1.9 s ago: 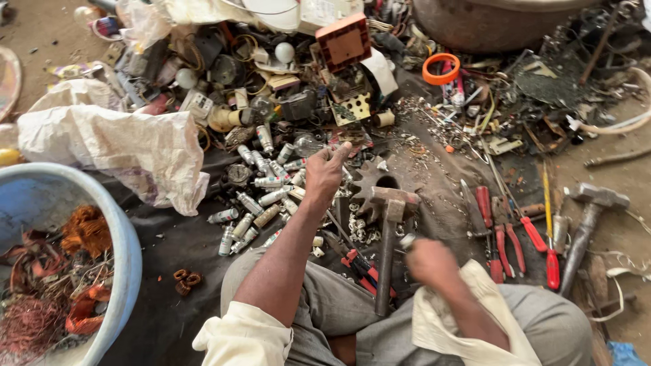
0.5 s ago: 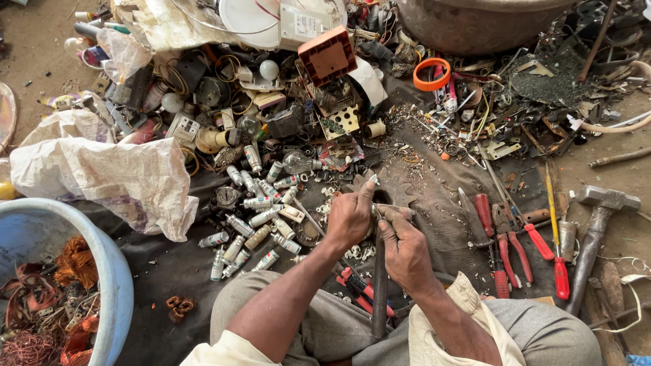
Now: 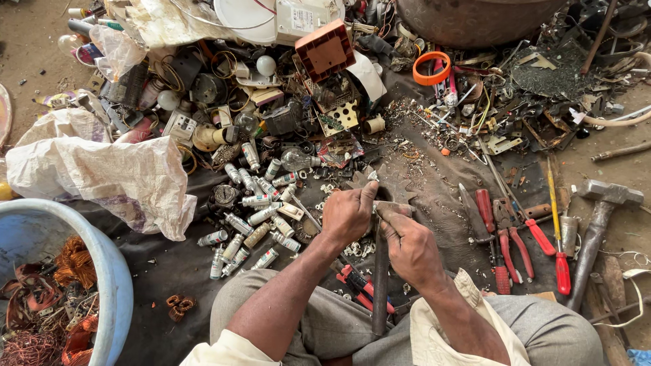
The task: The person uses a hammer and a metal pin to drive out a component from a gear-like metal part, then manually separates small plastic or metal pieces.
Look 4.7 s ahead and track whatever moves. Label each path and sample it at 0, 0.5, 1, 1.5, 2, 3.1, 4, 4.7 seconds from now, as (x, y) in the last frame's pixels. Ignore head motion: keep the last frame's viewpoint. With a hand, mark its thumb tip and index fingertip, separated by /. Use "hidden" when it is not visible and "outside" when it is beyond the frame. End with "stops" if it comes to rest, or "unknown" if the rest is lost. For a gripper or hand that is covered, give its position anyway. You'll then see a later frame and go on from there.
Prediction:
small green-handled screwdriver: (388, 224) (402, 221) (409, 239) (402, 231) (406, 217) (404, 223) (406, 226) (397, 220)
small metal cap with white insert: (374, 206) (380, 204) (383, 203) (386, 203) (389, 202) (390, 207) (386, 206) (381, 201)
left hand: (373, 182)/(373, 204) (364, 187)/(385, 208) (350, 182)/(353, 164) (372, 176)/(367, 173) (386, 201)/(392, 198) (387, 209)/(388, 194) (383, 206)/(390, 176) (374, 198)/(384, 196)
right hand: (384, 222)/(382, 208) (399, 212)/(391, 205) (405, 215)/(405, 197) (397, 212)/(396, 200) (397, 207)/(391, 205) (400, 210)/(393, 207) (389, 214)/(390, 207) (394, 220)/(394, 202)

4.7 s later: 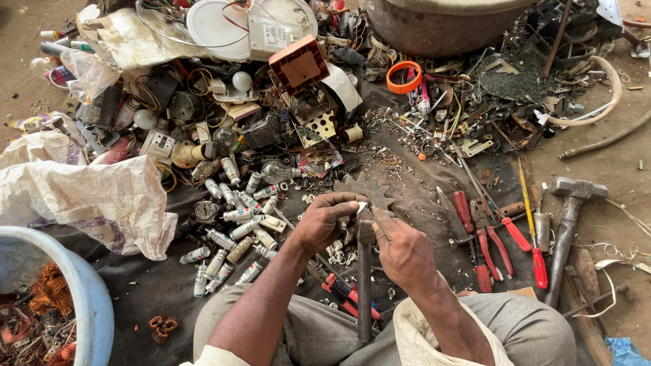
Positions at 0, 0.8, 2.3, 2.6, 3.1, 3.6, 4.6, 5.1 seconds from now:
small metal cap with white insert: (362, 207) (365, 215) (371, 208) (371, 220) (369, 217) (372, 225) (367, 204) (365, 208)
left hand: (355, 204)/(365, 202) (364, 204)/(375, 217) (365, 202)/(374, 205) (373, 218)/(381, 215) (368, 209)/(374, 217) (375, 220)/(380, 221) (361, 201)/(375, 205) (357, 203)/(369, 203)
right hand: (375, 226)/(375, 208) (371, 230)/(371, 232) (379, 229)/(381, 212) (382, 237)/(380, 234) (382, 235)/(382, 233) (382, 248)/(384, 249) (377, 219)/(378, 210) (378, 231)/(378, 211)

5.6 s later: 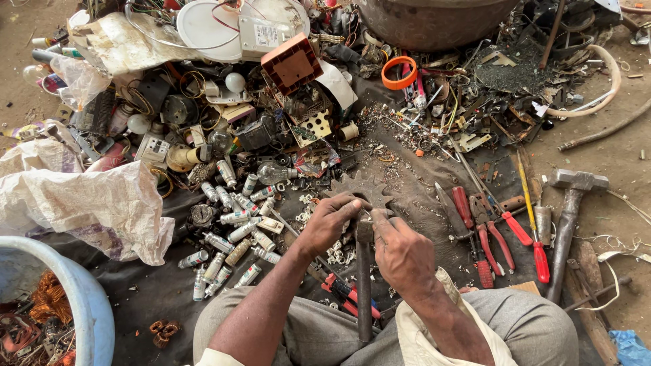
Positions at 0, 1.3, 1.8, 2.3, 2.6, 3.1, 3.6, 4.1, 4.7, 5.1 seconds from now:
small hammer with dark metal handle: (363, 267) (363, 267) (377, 265) (369, 238) (374, 239) (377, 246) (378, 243) (377, 243) (381, 251) (363, 267)
small metal cap with white insert: (363, 209) (350, 204) (338, 206) (333, 202) (341, 205) (338, 210) (341, 206) (341, 207) (333, 198) (346, 205)
left hand: (359, 202)/(370, 208) (347, 204)/(349, 195) (333, 211)/(336, 199) (335, 210)/(335, 201) (342, 211)/(337, 203) (334, 218)/(331, 209) (329, 214)/(336, 205) (333, 214)/(337, 210) (331, 206)/(333, 198) (340, 209)/(345, 204)
right hand: (374, 231)/(374, 211) (376, 226)/(375, 222) (359, 248)/(362, 249) (357, 237)/(368, 225) (362, 234)/(369, 227) (360, 238)/(368, 238) (362, 237)/(371, 236) (362, 237)/(372, 236) (367, 241)/(371, 246) (367, 233)/(373, 218)

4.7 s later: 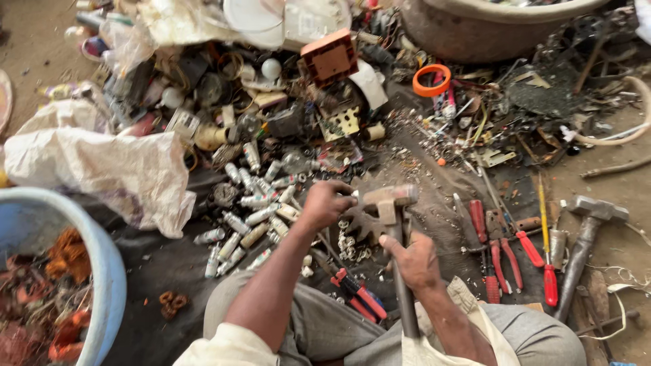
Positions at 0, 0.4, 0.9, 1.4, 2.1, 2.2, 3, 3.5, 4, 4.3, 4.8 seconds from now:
small hammer with dark metal handle: (397, 251) (377, 264) stops
small metal cap with white insert: (355, 194) (371, 201) (378, 212) (384, 211) (381, 205) (378, 204) (382, 209) (389, 213) (384, 221) (385, 224) (379, 201)
left hand: (353, 201)/(355, 194) (365, 204)/(369, 200) (371, 215)/(374, 209) (381, 207)/(386, 215) (374, 196)/(382, 202) (370, 193)/(382, 196) (377, 198)/(384, 207) (386, 204)/(391, 217) (390, 209)/(395, 221) (393, 217)/(399, 218) (379, 193)/(388, 214)
right hand: (383, 241)/(386, 246) (386, 231)/(393, 219) (392, 231)/(388, 212) (391, 233)/(389, 216) (400, 216)/(396, 210) (398, 221)/(398, 208) (396, 226)/(393, 215) (391, 230)/(391, 217) (396, 237)/(397, 237) (395, 243)/(397, 243) (388, 227)/(381, 220)

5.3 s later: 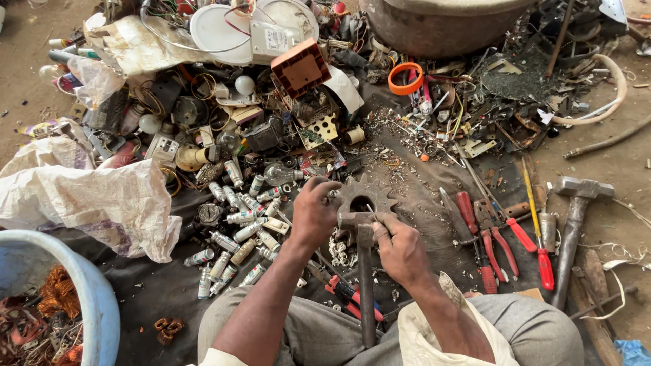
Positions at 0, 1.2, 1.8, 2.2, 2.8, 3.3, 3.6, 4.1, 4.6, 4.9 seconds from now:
small metal cap with white insert: (337, 193) (363, 213) (362, 212) (363, 218) (357, 208) (363, 209) (367, 215) (359, 221) (365, 213) (364, 212)
left hand: (343, 199)/(340, 187) (359, 204)/(363, 208) (359, 202)/(363, 205) (359, 208)/(365, 211) (354, 198)/(362, 203) (359, 202)/(364, 203) (363, 213)/(367, 209) (352, 213)/(361, 214) (361, 209)/(363, 208) (356, 201)/(358, 212)
right hand: (376, 224)/(374, 217) (371, 229)/(369, 223) (377, 228)/(375, 213) (374, 233)/(370, 224) (373, 224)/(368, 214) (375, 222)/(373, 211) (378, 226)/(375, 218) (370, 233)/(361, 226) (364, 223)/(364, 212) (367, 220)/(362, 221)

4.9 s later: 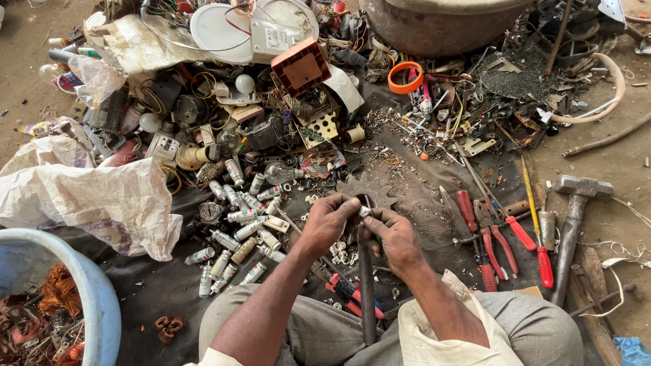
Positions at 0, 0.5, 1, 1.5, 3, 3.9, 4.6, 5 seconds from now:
small hammer with dark metal handle: (365, 268) (365, 268) (365, 268) (365, 268) (385, 233) (375, 227) (367, 235) (372, 236)
small green-handled screwdriver: (378, 226) (385, 226) (379, 222) (480, 90) (434, 225) stops
left hand: (356, 200)/(358, 211) (363, 213)/(364, 216) (358, 193)/(359, 184) (263, 162)/(260, 160) (329, 220)/(324, 201) (317, 213)/(325, 195) (327, 198)/(329, 205) (325, 195)/(327, 202)
right hand: (368, 219)/(363, 221) (369, 220)/(371, 211) (364, 225)/(361, 220) (433, 49)/(425, 44) (372, 229)/(376, 223) (366, 229)/(372, 216) (358, 231)/(366, 218) (362, 232)/(371, 229)

